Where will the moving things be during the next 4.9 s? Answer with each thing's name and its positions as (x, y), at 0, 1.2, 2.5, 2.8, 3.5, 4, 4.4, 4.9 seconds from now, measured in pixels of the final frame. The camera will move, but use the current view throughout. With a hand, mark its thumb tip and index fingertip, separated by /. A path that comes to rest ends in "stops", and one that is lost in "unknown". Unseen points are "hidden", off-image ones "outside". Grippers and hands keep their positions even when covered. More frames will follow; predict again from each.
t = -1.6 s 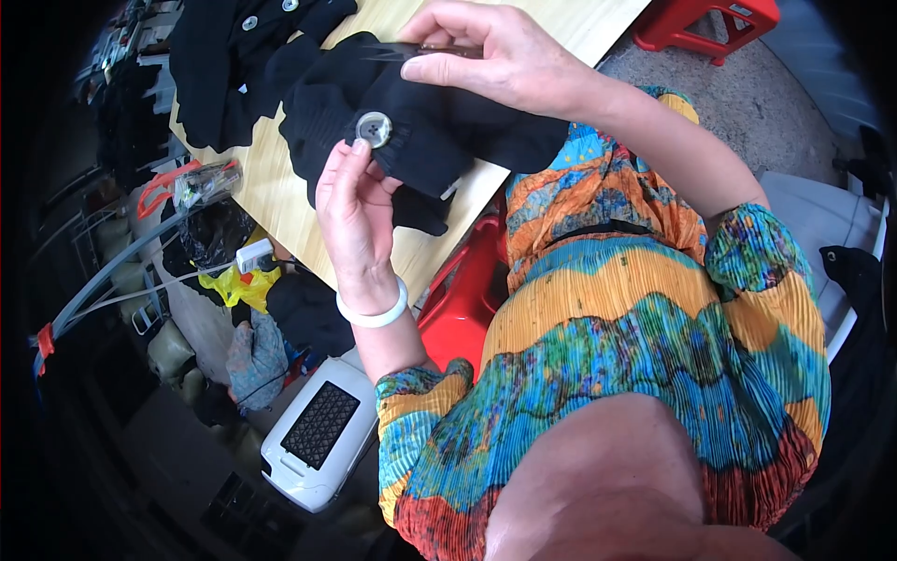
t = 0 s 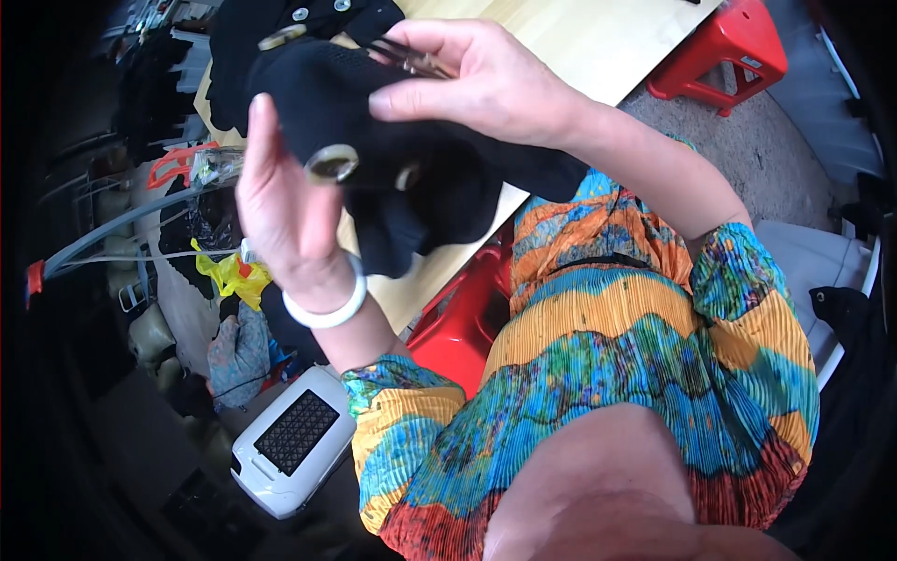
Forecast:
black knit cardigan with large buttons: (399, 147) (459, 140) (483, 145) (476, 127) (491, 120) (491, 118) (475, 138) (474, 140)
metal thread snips: (413, 59) (493, 51) (535, 51) (518, 169) (505, 180) (492, 177) (516, 65) (530, 72)
left hand: (248, 124)/(281, 77) (398, 147)/(430, 121) (426, 168)/(438, 144) (398, 180)/(401, 128) (422, 195)/(415, 136) (427, 205)/(420, 132) (397, 170)/(400, 126) (406, 152)/(412, 117)
right hand: (384, 111)/(362, 71) (466, 82)/(462, 64) (505, 84)/(508, 62) (523, 192)/(522, 153) (507, 206)/(510, 183) (496, 197)/(499, 179) (509, 110)/(501, 80) (491, 84)/(496, 72)

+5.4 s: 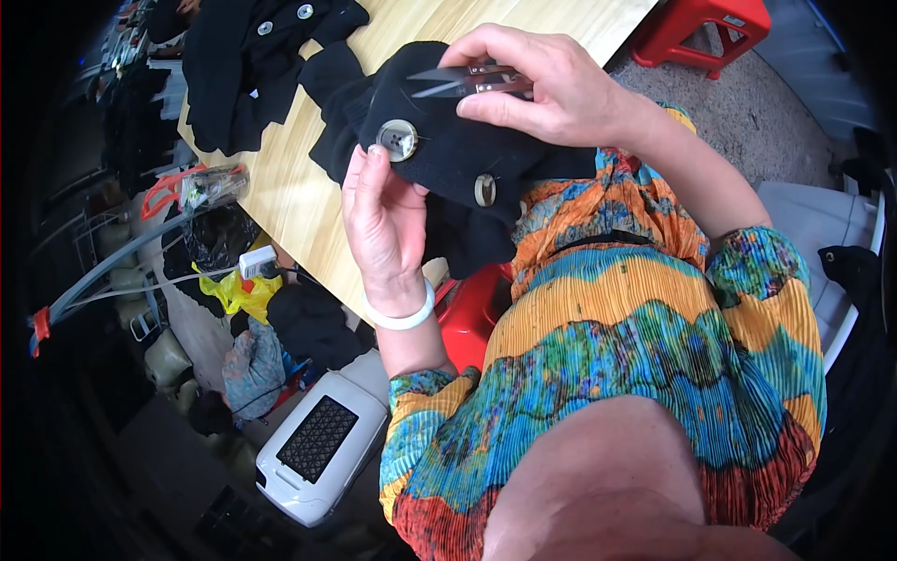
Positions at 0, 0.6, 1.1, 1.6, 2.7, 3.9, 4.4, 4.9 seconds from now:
black knit cardigan with large buttons: (442, 147) (447, 162) (453, 154) (428, 136) (449, 145) (443, 97) (441, 99) (451, 115)
metal thread snips: (469, 80) (463, 114) (453, 81) (462, 151) (454, 65) (477, 116) (474, 116) (493, 36)
left hand: (369, 150)/(381, 117) (382, 150)/(390, 127) (390, 150)/(398, 113) (364, 131)/(381, 114) (368, 146)/(402, 129) (408, 133)/(407, 130) (403, 132)/(410, 129) (397, 141)/(413, 121)
right hand: (467, 109)/(460, 65) (484, 128)/(463, 100) (462, 107)/(446, 79) (458, 162)/(442, 114) (447, 91)/(432, 60) (483, 134)/(486, 106) (478, 133)/(486, 110) (480, 67)/(478, 32)

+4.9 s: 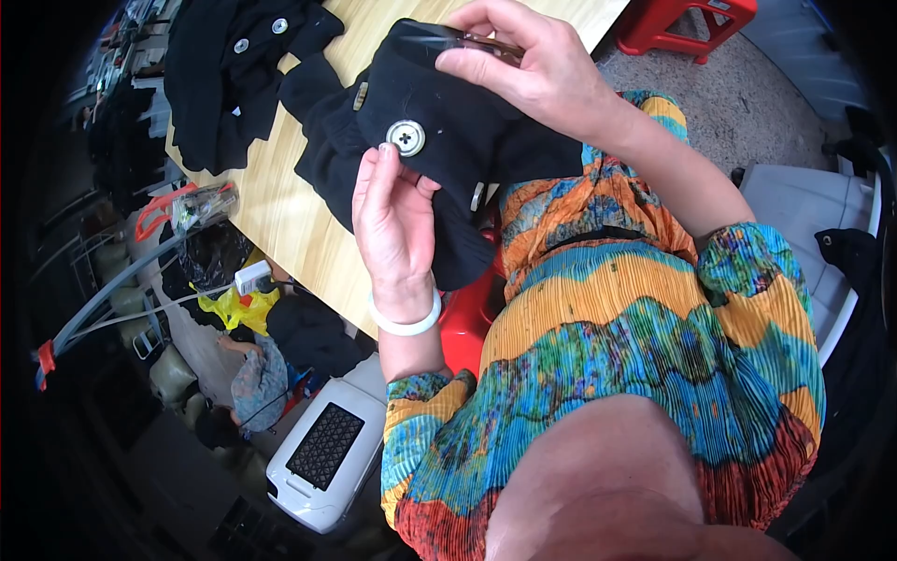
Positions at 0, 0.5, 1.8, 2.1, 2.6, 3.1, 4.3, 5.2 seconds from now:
black knit cardigan with large buttons: (428, 123) (428, 130) (425, 107) (424, 107) (424, 105) (422, 133) (430, 109) (433, 104)
metal thread snips: (462, 41) (453, 46) (455, 126) (451, 125) (451, 120) (467, 106) (452, 153) (445, 143)
left hand: (375, 154)/(389, 133) (376, 156)/(382, 144) (382, 148)/(398, 148) (385, 148)/(398, 151) (382, 146)/(396, 142) (368, 157)/(386, 120) (357, 172)/(369, 140) (372, 161)/(385, 139)
right hand: (450, 74)/(447, 37) (439, 79)/(444, 49) (465, 139)/(475, 120) (465, 137)/(475, 120) (464, 128)/(467, 113) (454, 131)/(423, 92) (460, 171)/(457, 148) (447, 160)/(446, 135)

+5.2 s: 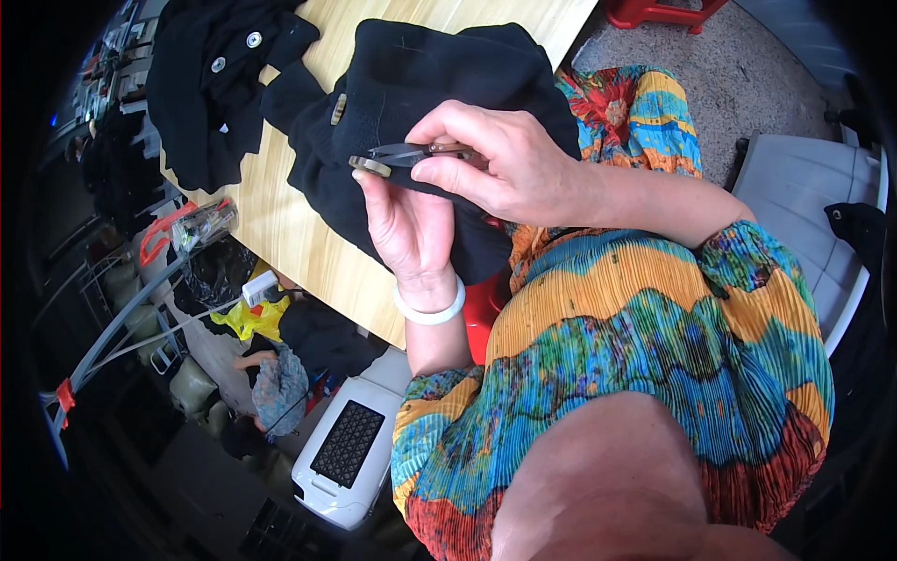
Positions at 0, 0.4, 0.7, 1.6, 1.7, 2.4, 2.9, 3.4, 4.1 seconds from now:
black knit cardigan with large buttons: (409, 109) (409, 129) (419, 149) (402, 134) (405, 132) (409, 91) (426, 118) (415, 109) (423, 107)
metal thread snips: (423, 151) (419, 56) (411, 98) (426, 17) (429, 13) (458, 115) (439, 102) (470, 144) (499, 167)
left hand: (354, 176)/(364, 152) (348, 179)/(362, 124) (349, 169)/(363, 126) (319, 145)/(343, 118) (324, 149)/(353, 119) (383, 130)/(398, 116) (412, 151)/(425, 132) (412, 157)/(420, 129) (422, 190)/(406, 135)
right hand: (427, 170)/(424, 144) (434, 94)/(425, 69) (397, 101)/(384, 82) (398, 66)/(384, 27) (395, 61)/(386, 24) (447, 142)/(451, 106) (448, 101)/(443, 82) (471, 134)/(453, 122) (492, 161)/(459, 142)

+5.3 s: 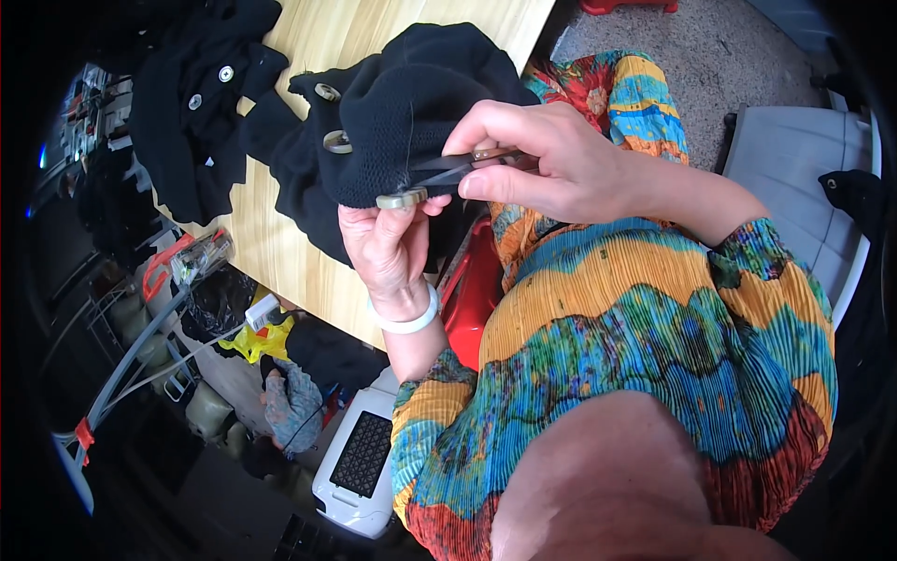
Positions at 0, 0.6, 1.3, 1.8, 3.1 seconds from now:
black knit cardigan with large buttons: (399, 119) (395, 122) (366, 102) (402, 138) (401, 152)
metal thread snips: (465, 164) (452, 167) (413, 171) hidden (431, 90)
left hand: (405, 215)/(367, 145) (400, 198)/(403, 168) (383, 212)/(371, 149) (351, 222)/(354, 154) (346, 177)/(352, 125)
right hand: (469, 196)/(468, 161) (459, 192)/(457, 163) (426, 169)/(393, 157) (411, 71)/(394, 43) (414, 111)/(388, 86)

